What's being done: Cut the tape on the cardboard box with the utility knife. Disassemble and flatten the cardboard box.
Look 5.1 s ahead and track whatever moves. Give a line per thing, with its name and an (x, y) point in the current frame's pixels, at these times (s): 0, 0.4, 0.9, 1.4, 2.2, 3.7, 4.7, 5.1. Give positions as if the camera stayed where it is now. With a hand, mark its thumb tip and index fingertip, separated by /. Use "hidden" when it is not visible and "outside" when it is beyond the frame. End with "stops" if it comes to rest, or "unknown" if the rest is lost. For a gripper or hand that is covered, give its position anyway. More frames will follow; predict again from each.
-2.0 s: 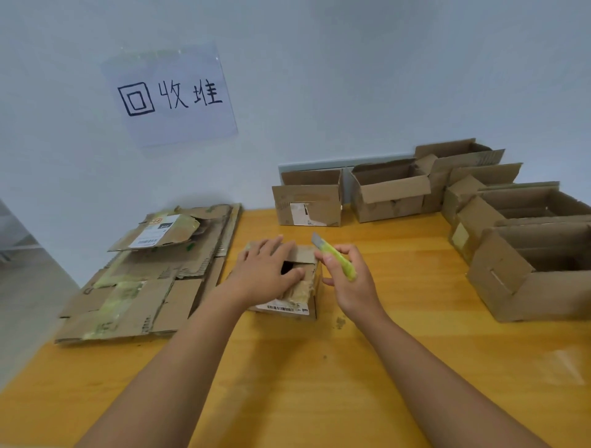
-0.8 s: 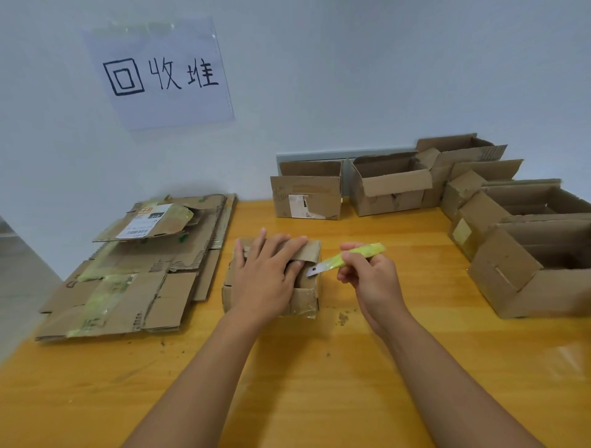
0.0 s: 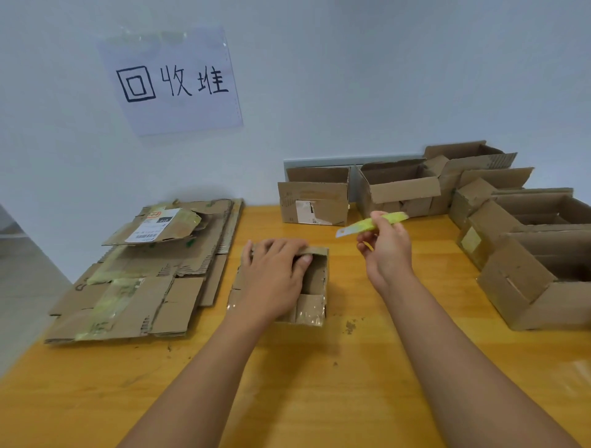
small taped cardboard box: (280, 285) (289, 275) (278, 280) (287, 293) (303, 301) (293, 303) (268, 343) (264, 357)
yellow-green utility knife: (371, 224) (372, 254) (345, 263) (352, 256) (353, 279) (395, 299) stops
left hand: (307, 249)/(309, 238) (313, 224)/(306, 215) (286, 261)/(264, 216) (271, 295)/(256, 233) (301, 335)/(309, 297) (284, 306)/(288, 285) (276, 307)/(270, 298) (285, 326)/(276, 301)
right hand: (374, 216)/(370, 214) (360, 249)/(352, 236) (315, 278)/(324, 263) (306, 286)/(329, 252) (334, 300)/(336, 286) (308, 308)/(312, 282) (298, 329)/(305, 331) (291, 344)/(293, 308)

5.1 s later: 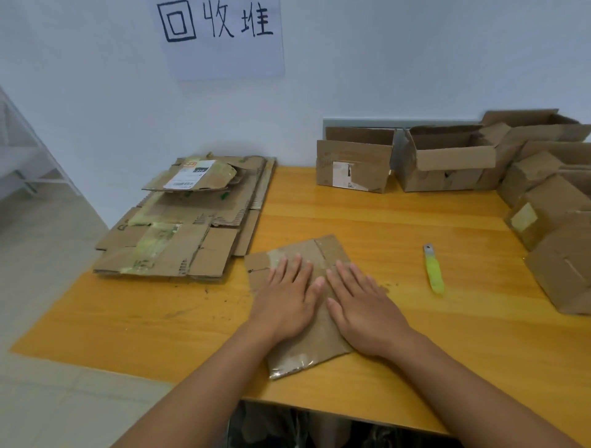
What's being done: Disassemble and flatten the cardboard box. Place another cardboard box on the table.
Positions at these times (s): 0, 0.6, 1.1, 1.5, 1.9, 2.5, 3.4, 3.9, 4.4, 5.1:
small taped cardboard box: (302, 305) (327, 345) (325, 352) (303, 289) (215, 189) (205, 179) (209, 180) (197, 163) stops
left hand: (320, 281)/(310, 257) (334, 329)/(326, 300) (303, 333)/(279, 279) (277, 288)/(258, 247) (190, 194)/(178, 162) (182, 176)/(188, 175) (204, 184)/(204, 180) (257, 171)/(253, 161) (336, 194)/(320, 173) (323, 183)/(304, 164)
right hand: (326, 297)/(328, 265) (340, 353)/(353, 311) (343, 361)/(368, 313) (349, 293)/(358, 252) (258, 187)/(271, 156) (218, 179)/(238, 169) (215, 185)/(221, 176) (293, 189)/(293, 169) (372, 207)/(377, 184) (362, 200)/(367, 174)

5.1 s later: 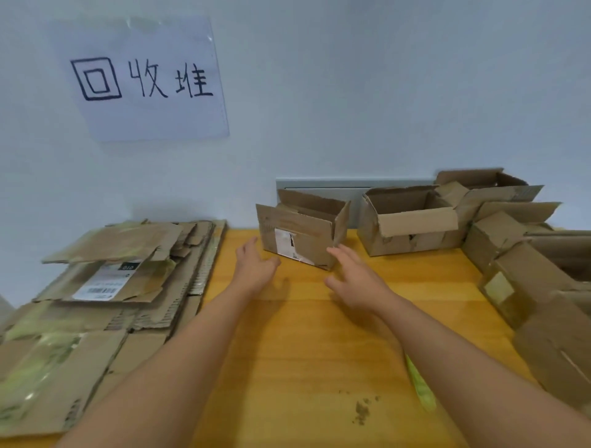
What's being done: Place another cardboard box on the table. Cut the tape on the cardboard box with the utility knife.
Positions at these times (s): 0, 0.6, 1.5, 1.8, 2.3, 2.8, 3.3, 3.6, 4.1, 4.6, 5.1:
yellow-green utility knife: (418, 379) (418, 379) hidden hidden (402, 309) (385, 342) (424, 398) (416, 383) (339, 323) (347, 317) (345, 345)
cardboard box with white label: (303, 230) (310, 227) (308, 330) (308, 333) (315, 304) (308, 342) (310, 336) (311, 329) (307, 316) (310, 316) (315, 350)
left hand: (278, 257)/(255, 233) (285, 248)/(271, 226) (275, 383)/(256, 348) (287, 365)/(269, 321) (269, 344)/(260, 314) (306, 347)/(267, 276) (305, 333)/(290, 291) (302, 314)/(288, 278) (301, 298)/(278, 259) (304, 282)/(277, 236) (298, 306)/(267, 261)
right hand: (324, 277)/(327, 244) (322, 262)/(342, 244) (371, 345)/(387, 297) (412, 366)/(408, 338) (364, 329)/(399, 282) (343, 371)/(370, 311) (388, 369)/(391, 332) (393, 351)/(401, 316) (331, 324)/(333, 287) (337, 314)/(341, 278) (335, 338)/(332, 298)

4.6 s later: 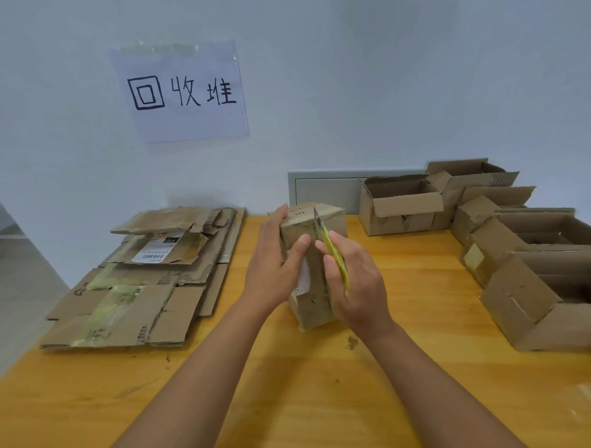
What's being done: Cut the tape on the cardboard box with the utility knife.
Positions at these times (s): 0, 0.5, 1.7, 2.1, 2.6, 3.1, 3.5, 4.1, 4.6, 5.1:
yellow-green utility knife: (332, 249) (330, 261) (322, 267) (313, 255) (314, 258) (317, 285) (325, 289) (343, 322) (338, 320) (366, 364)
cardboard box with white label: (312, 266) (315, 288) (307, 288) (307, 290) (303, 289) (286, 285) (298, 297) (300, 296) (300, 296) (307, 298)
left hand: (307, 235)/(288, 205) (302, 249)/(281, 221) (288, 248)/(266, 220) (293, 253)/(269, 222) (289, 253)/(276, 238) (259, 242)/(253, 241) (284, 272)/(277, 257) (293, 295)/(292, 274) (299, 308)/(294, 288) (297, 308)/(296, 289)
right hand: (329, 255)/(332, 230) (326, 267)/(325, 244) (319, 269)/(317, 245) (312, 261)/(310, 237) (313, 262)/(312, 240) (314, 291)/(309, 272) (318, 287)/(312, 275) (334, 321)/(330, 312) (330, 322)/(327, 309) (368, 372)/(360, 348)

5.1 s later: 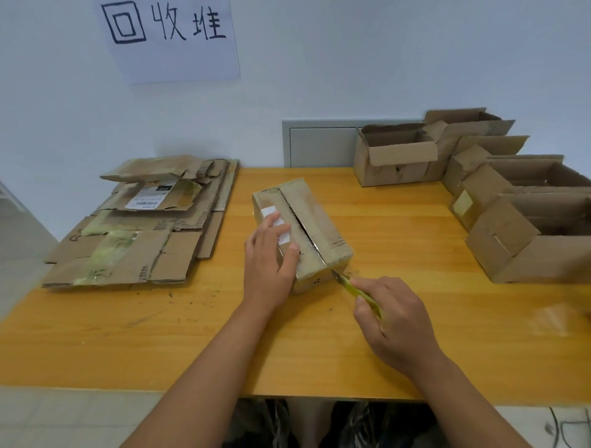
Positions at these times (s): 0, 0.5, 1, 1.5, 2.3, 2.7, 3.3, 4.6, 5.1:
yellow-green utility knife: (357, 294) (357, 240) (361, 227) (367, 228) (391, 254) (395, 256) (385, 255) (407, 268) (401, 241)
cardboard box with white label: (303, 236) (302, 245) (305, 246) (307, 249) (308, 249) (310, 247) (311, 247) (311, 248) (306, 249)
left hand: (294, 245)/(292, 228) (334, 251)/(326, 246) (355, 257)/(330, 244) (368, 268)/(336, 247) (365, 252)/(339, 244) (370, 272)/(346, 236) (372, 269)/(345, 236) (369, 271)/(345, 237) (339, 227)/(342, 223)
right hand: (361, 294)/(354, 277) (351, 247)/(354, 214) (361, 232)/(362, 205) (369, 230)/(367, 212) (389, 251)/(388, 242) (387, 254)/(387, 240) (385, 255)/(379, 243) (413, 266)/(395, 259) (385, 239)/(383, 229)

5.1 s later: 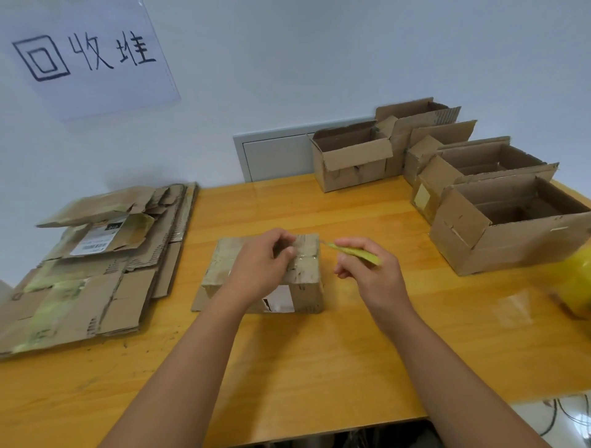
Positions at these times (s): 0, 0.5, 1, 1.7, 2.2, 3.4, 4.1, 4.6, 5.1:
yellow-green utility knife: (355, 253) (352, 265) (345, 248) (348, 231) (348, 221) (325, 242) (324, 241) (325, 245) (339, 229)
cardboard box with white label: (262, 273) (262, 273) (262, 273) (263, 273) (264, 274) (250, 264) stops
left hand: (293, 245)/(297, 239) (303, 254)/(307, 232) (298, 250)/(310, 233) (296, 242)/(310, 232) (325, 271)/(310, 233) (287, 270)/(287, 243) (299, 271)/(285, 238) (300, 271)/(286, 235) (300, 270)/(285, 229)
right hand: (339, 253)/(335, 243) (352, 269)/(339, 260) (345, 245)/(343, 253) (347, 226)/(346, 231) (347, 218)/(341, 207) (306, 246)/(308, 236) (323, 238)/(315, 234) (326, 243)/(316, 240) (337, 229)/(329, 222)

